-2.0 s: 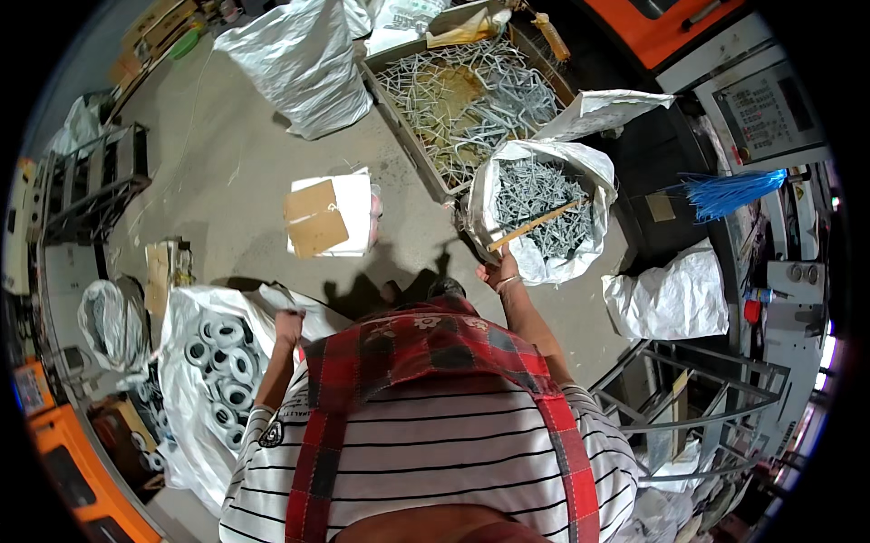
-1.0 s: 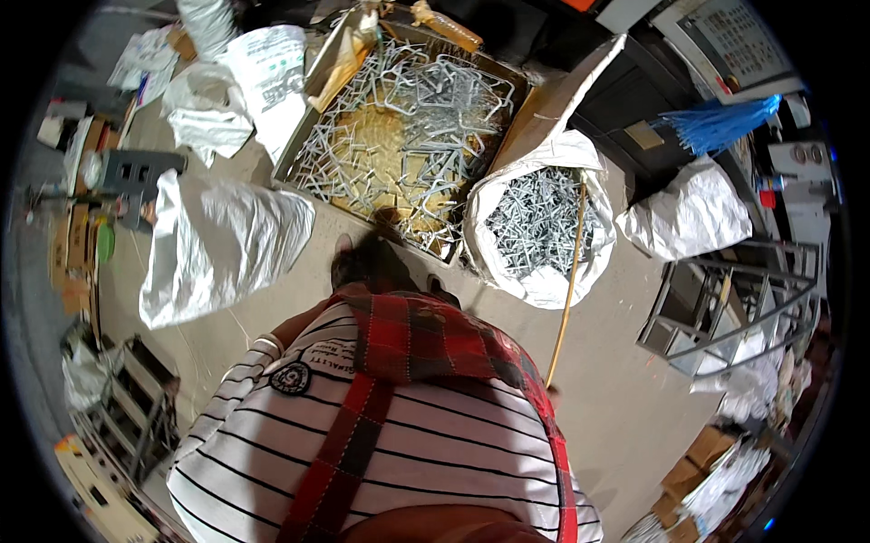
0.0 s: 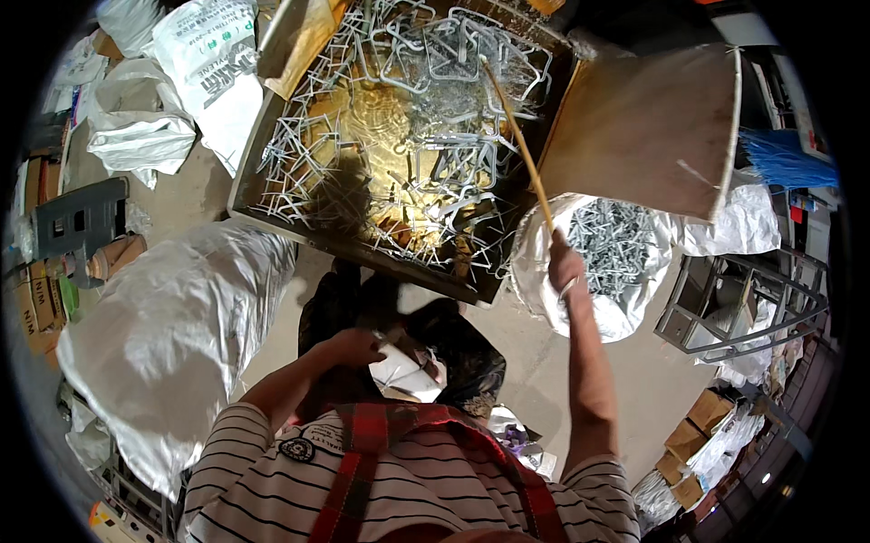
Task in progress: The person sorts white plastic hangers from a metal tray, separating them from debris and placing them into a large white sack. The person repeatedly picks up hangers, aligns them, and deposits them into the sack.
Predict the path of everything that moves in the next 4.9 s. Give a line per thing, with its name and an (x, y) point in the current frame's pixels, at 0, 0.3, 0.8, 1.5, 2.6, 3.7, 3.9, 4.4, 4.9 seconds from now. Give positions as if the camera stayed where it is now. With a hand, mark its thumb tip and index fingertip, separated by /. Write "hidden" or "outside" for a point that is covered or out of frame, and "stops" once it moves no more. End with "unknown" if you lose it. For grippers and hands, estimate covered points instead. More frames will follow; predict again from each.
long wooden stick: (545, 206) (575, 168) (553, 248) (510, 356) (488, 195) (538, 383) (529, 405) (565, 445) (612, 349)
left hand: (385, 360)/(374, 354) (432, 297)/(426, 293) (407, 290)/(404, 274) (398, 291)/(393, 274) (402, 296)/(399, 277) (400, 299)/(403, 276) (402, 298)/(402, 275) (399, 302)/(401, 279) (374, 248)/(377, 243)
right hand: (554, 254)/(554, 242) (561, 141)/(565, 143) (517, 186)/(520, 182) (510, 301)/(518, 293) (458, 127)/(460, 121) (555, 374)/(560, 354) (538, 379)/(541, 371) (564, 457)/(575, 447) (611, 370)/(619, 359)

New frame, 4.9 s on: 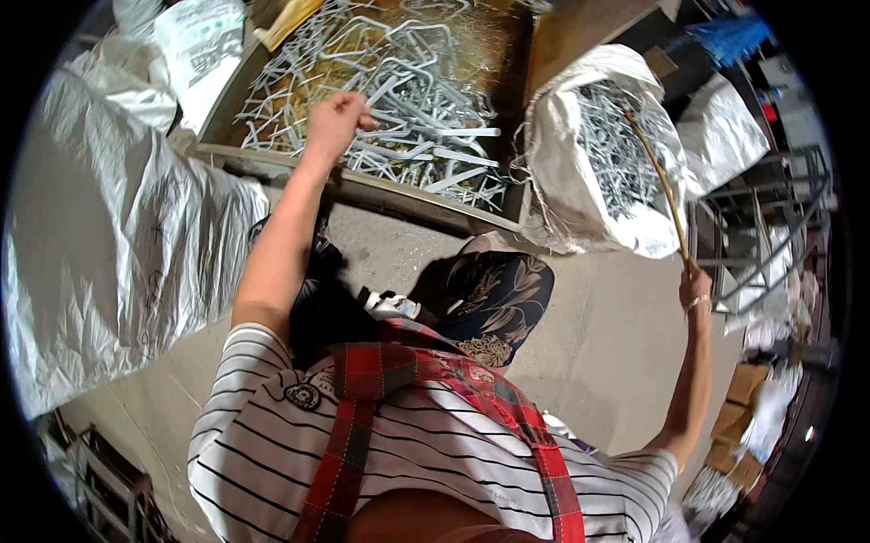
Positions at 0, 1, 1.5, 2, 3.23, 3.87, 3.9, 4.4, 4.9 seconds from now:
long wooden stick: (678, 228) (595, 152) stops
bundle of white plastic hangers: hidden (340, 103) (327, 73) (357, 70) (350, 72) (355, 72) (353, 74) (374, 90) (356, 98)
white plastic hanger: hidden hidden hidden hidden (464, 133) (445, 126) (437, 123) (415, 106) hidden
left hand: (358, 104)/(362, 105) (294, 88)/(293, 86) (301, 80)/(309, 81) (343, 75)/(348, 91) (361, 79)/(358, 79) (384, 89)/(379, 88) (384, 89)/(378, 88) (408, 107)/(406, 74) (366, 86)/(370, 93)
right hand: (685, 270)/(687, 256) (497, 134)/(499, 131) (477, 172)/(486, 163) (481, 119)/(480, 113) (444, 162)/(443, 162) (471, 113)/(474, 111) (466, 103)/(468, 103) (423, 95)/(418, 91) (431, 170)/(418, 162)

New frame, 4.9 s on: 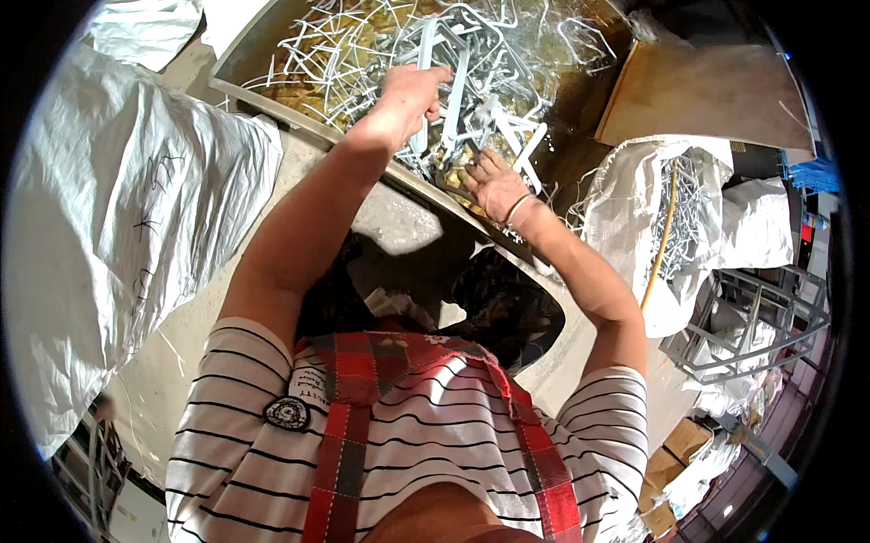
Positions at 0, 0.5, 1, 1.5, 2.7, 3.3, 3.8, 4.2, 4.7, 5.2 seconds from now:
bundle of white plastic hangers: (427, 81) hidden hidden hidden hidden (336, 56) (350, 61) (375, 54) (386, 75) (381, 80)
white plastic hanger: hidden hidden hidden hidden hidden hidden hidden hidden (525, 104) (512, 149)
left hand: (445, 71)/(446, 82) (396, 50)/(398, 60) (479, 35)/(470, 13) (441, 41)/(427, 36) (408, 61)/(392, 52) (380, 61)/(373, 63) (400, 51)/(396, 56) (419, 44)/(405, 48) (420, 80)/(418, 88) (424, 58)/(418, 70)
right hand: (482, 187)/(470, 172) (477, 184)/(461, 173) (385, 160)/(371, 152) (385, 147)/(373, 137) (412, 138)/(404, 123) (432, 140)/(428, 123) (504, 128)/(507, 111) (563, 106)/(563, 101) (604, 117)/(587, 119) (597, 130)/(582, 136)

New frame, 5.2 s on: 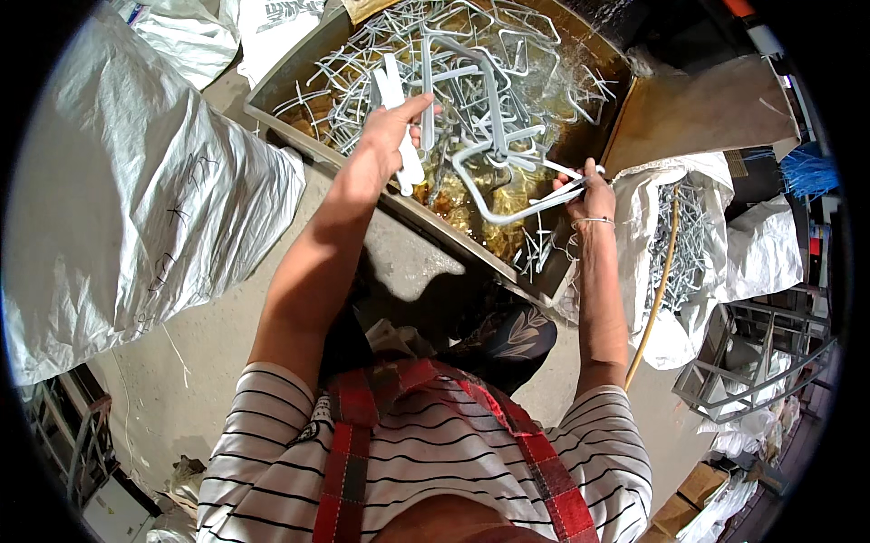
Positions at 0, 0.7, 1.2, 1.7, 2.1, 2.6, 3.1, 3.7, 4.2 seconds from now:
bundle of white plastic hangers: (394, 115) (391, 109) (399, 85) (369, 78) (370, 76) (371, 88) (396, 86) (378, 86) (442, 111)
white plastic hanger: hidden hidden (506, 135) (525, 178) (553, 146) hidden hidden hidden hidden
white plastic hanger: hidden hidden hidden hidden hidden (462, 129) (543, 89) hidden hidden
white plastic hanger: hidden hidden hidden hidden hidden hidden hidden (477, 159) (489, 141)
left hand: (431, 96)/(427, 107) (376, 69)/(399, 67) (434, 88)/(432, 88) (415, 72)/(407, 81) (426, 79)/(418, 88) (408, 80)/(403, 81) (429, 89)/(426, 86) (401, 65)/(401, 65) (462, 130)/(457, 102)
right hand: (592, 161)/(578, 169) (467, 207)/(494, 179) (535, 137)/(528, 125) (539, 196)/(515, 178) (562, 133)/(560, 123) (468, 132)/(475, 127) (571, 85)/(568, 98) (481, 193)/(489, 181) (505, 132)/(508, 134)

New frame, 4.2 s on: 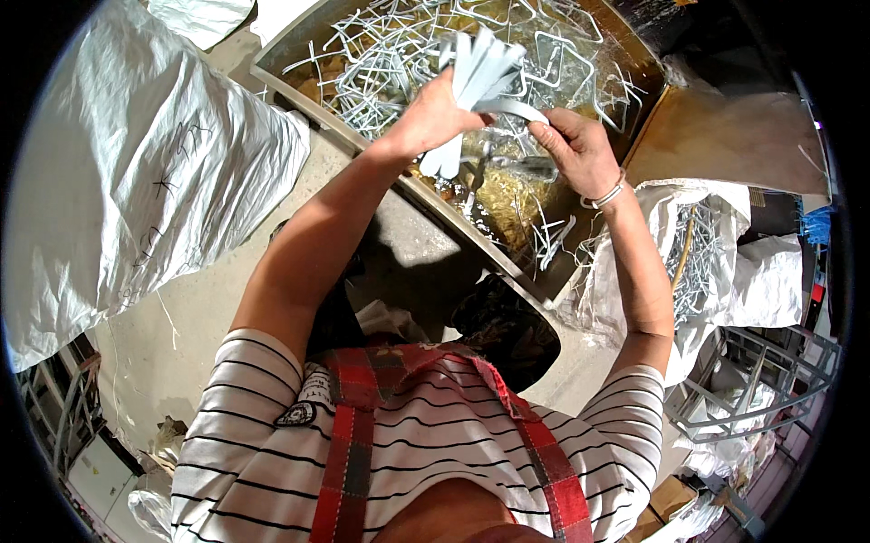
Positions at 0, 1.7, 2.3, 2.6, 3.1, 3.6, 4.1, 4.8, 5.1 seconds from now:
bundle of white plastic hangers: (465, 92) (355, 55) (346, 111) (334, 119) (313, 133) (291, 164) (385, 195) (355, 105) (379, 66)
left hand: (485, 116)/(483, 85) (356, 36)/(360, 35) (408, 107)/(395, 89) (367, 128)/(358, 110) (367, 135)/(366, 114) (313, 127)/(319, 138) (376, 145)/(396, 143) (416, 79)/(425, 75) (433, 65)/(427, 70)
right hand: (534, 127)/(535, 128) (430, 146)/(432, 131) (284, 259)/(293, 255) (255, 352)/(260, 343) (263, 380)/(263, 371) (292, 310)/(288, 300) (393, 242)/(389, 226) (530, 164)/(537, 156) (490, 154)/(510, 145)

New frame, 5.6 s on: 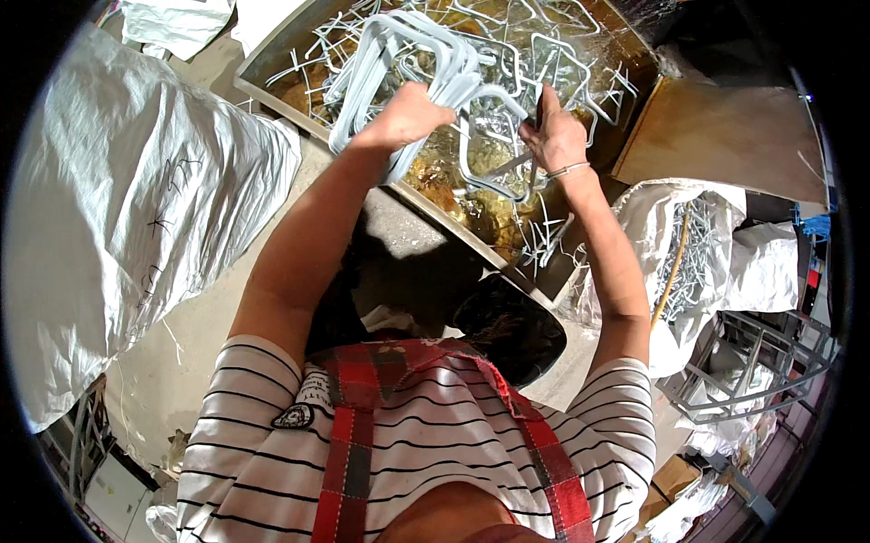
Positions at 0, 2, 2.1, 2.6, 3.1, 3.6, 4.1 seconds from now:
bundle of white plastic hangers: (401, 81) (330, 82) (339, 77) (309, 61) (283, 64) (360, 89) (438, 120)
white plastic hanger: hidden (609, 107) (624, 75) hidden hidden hidden hidden
white plastic hanger: hidden hidden hidden (456, 62) (401, 85) (500, 99) hidden
left hand: (451, 114)/(447, 109) (329, 23)/(338, 26) (364, 33)/(376, 34) (314, 27)/(318, 24) (302, 33)/(296, 22) (404, 53)/(405, 56) (475, 83)/(481, 85)
right hand: (525, 126)/(543, 89) (572, 132)/(569, 139) (620, 114)/(610, 119) (447, 52)/(446, 54) (399, 110)/(419, 111) (532, 129)/(533, 125) (490, 176)/(497, 140)

